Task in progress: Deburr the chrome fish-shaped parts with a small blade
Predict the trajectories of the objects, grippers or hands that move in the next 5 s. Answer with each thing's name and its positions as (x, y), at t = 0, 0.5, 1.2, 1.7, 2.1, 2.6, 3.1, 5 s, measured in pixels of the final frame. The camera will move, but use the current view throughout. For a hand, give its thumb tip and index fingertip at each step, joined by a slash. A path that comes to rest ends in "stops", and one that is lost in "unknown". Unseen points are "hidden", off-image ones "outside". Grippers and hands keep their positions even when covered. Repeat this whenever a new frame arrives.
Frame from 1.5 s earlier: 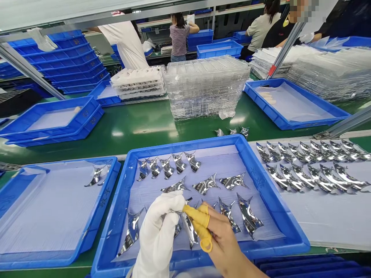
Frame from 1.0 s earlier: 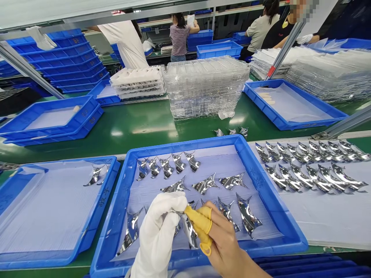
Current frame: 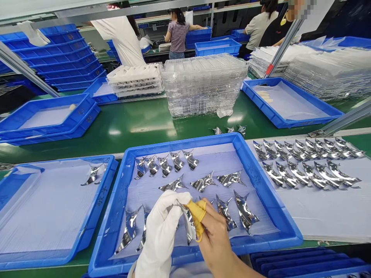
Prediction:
chrome fish-shaped part: (187, 219) (184, 217) (184, 217) (185, 211) (179, 198) (186, 199) (183, 215) (189, 212)
small thin deburring blade: hidden hidden hidden hidden (205, 223) (193, 204) hidden (215, 213)
left hand: (178, 205)/(182, 197) (175, 205)/(181, 198) (176, 204)/(181, 195) (173, 203)/(174, 194) (175, 197)/(174, 185) (176, 208)/(181, 196) (172, 185)/(172, 181) unknown
right hand: (197, 215)/(182, 227) (197, 213)/(178, 207) (193, 212)/(175, 210) (192, 219)/(186, 215) (198, 213)/(191, 218) (200, 209)/(196, 220) (194, 216)/(195, 221) (192, 207)/(201, 219)

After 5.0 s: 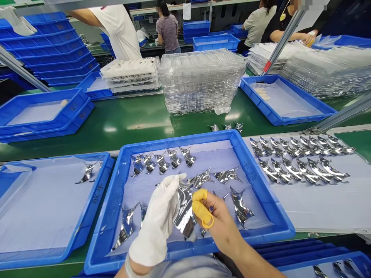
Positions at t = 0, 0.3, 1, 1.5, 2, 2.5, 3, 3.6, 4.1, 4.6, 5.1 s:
chrome fish-shaped part: (185, 208) (181, 203) (191, 183) (200, 151) (201, 154) stops
chrome fish-shaped part: (168, 181) (168, 181) (168, 181) (176, 178) (179, 199) (188, 193) (184, 198) (184, 203) (179, 211) (181, 219) (179, 217)
small thin deburring blade: (211, 208) (211, 209) (220, 171) (222, 161) (220, 177) (215, 211) hidden hidden hidden hidden hidden
right hand: (188, 204)/(197, 214) (191, 206)/(195, 216) (193, 184)/(195, 192) (196, 153)/(199, 150) (190, 193)/(189, 199) (193, 203)/(197, 214) (207, 215)/(187, 218) (200, 213)/(182, 209) (201, 218)/(184, 195) (200, 216)/(191, 234) (196, 212)/(196, 235)

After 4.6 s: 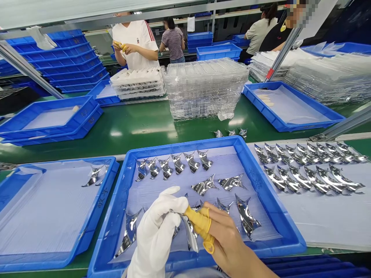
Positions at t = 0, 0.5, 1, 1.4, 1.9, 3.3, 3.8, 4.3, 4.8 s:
chrome fish-shaped part: (187, 226) (186, 225) (189, 219) (185, 222) (183, 226) (185, 227) (183, 225) (186, 223) (184, 207)
small thin deburring blade: hidden hidden hidden (207, 214) hidden hidden hidden hidden (202, 232)
left hand: (176, 213)/(182, 206) (174, 209)/(180, 203) (172, 209)/(175, 201) (169, 207)/(176, 199) (170, 208)/(180, 203) (174, 207)/(182, 200) (172, 207)/(179, 199) (177, 205)/(183, 196) (172, 195)/(175, 188)
right hand: (205, 225)/(196, 243) (201, 220)/(202, 244) (194, 224)/(186, 221) (204, 219)/(194, 205) (205, 227)/(183, 214) (199, 221)/(175, 215) (198, 221)/(176, 211) (196, 220)/(176, 215) (198, 227)/(187, 223)

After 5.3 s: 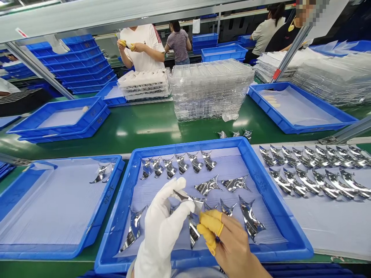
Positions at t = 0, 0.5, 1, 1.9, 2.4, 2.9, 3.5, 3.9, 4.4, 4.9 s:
chrome fish-shaped part: (190, 200) (200, 199) (195, 218) (195, 215) (199, 223) (199, 213) (200, 211) (226, 182) (224, 155) (227, 158)
small thin deburring blade: (203, 221) (201, 214) (224, 222) (222, 218) (223, 220) (225, 221) (226, 222) (242, 189) (252, 169) hidden
left hand: (186, 197)/(178, 183) (191, 218)/(194, 209) (182, 185)/(180, 184) (188, 184)/(183, 180) unknown
right hand: (208, 221)/(197, 224) (202, 212)/(204, 227) (204, 219)/(204, 229) (203, 214)/(202, 222) (199, 205)/(204, 222) (206, 215)/(210, 227) (204, 216)/(210, 229) (224, 180)/(223, 185) (222, 161)/(224, 157) (222, 190)/(218, 196)

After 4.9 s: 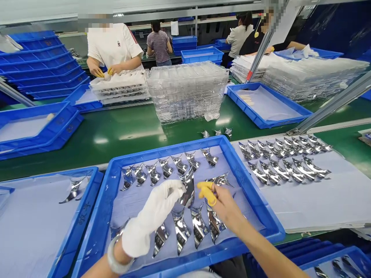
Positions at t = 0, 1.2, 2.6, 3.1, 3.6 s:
chrome fish-shaped part: (187, 189) (178, 207) (171, 222) (172, 227) (172, 220)
left hand: (181, 188)/(184, 189) (163, 222)/(165, 212) (165, 190)/(163, 188) unknown
right hand: (203, 190)/(200, 196) (195, 218)/(179, 219) (179, 217)/(185, 226) (175, 206)/(182, 220) (179, 221)/(187, 234)

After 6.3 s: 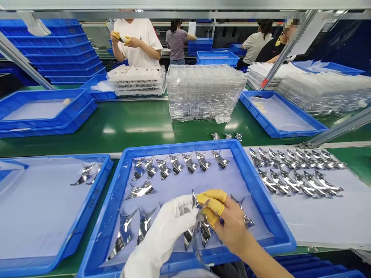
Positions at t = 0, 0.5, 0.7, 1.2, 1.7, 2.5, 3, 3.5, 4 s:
chrome fish-shaped part: (196, 212) (192, 205) (192, 208) (191, 214) (185, 218) (189, 229) (185, 226) (184, 228) (189, 229)
small thin deburring blade: (252, 215) (217, 238) (217, 253) (215, 241) hidden hidden hidden hidden hidden
left hand: (198, 207)/(205, 196) (186, 206)/(185, 192) (183, 205)/(182, 191) (182, 204)/(185, 197) (175, 207)/(181, 196) (181, 214)/(188, 206) (177, 210)/(181, 199) (176, 211)/(181, 200) (178, 212)/(184, 199)
right hand: (208, 201)/(198, 198) (207, 222)/(194, 220) (213, 229)/(194, 220) (206, 225)/(191, 210) (202, 221)/(185, 211) (199, 220)/(186, 237) (195, 218)/(178, 224) (198, 223)/(177, 215) (196, 219)/(179, 225)

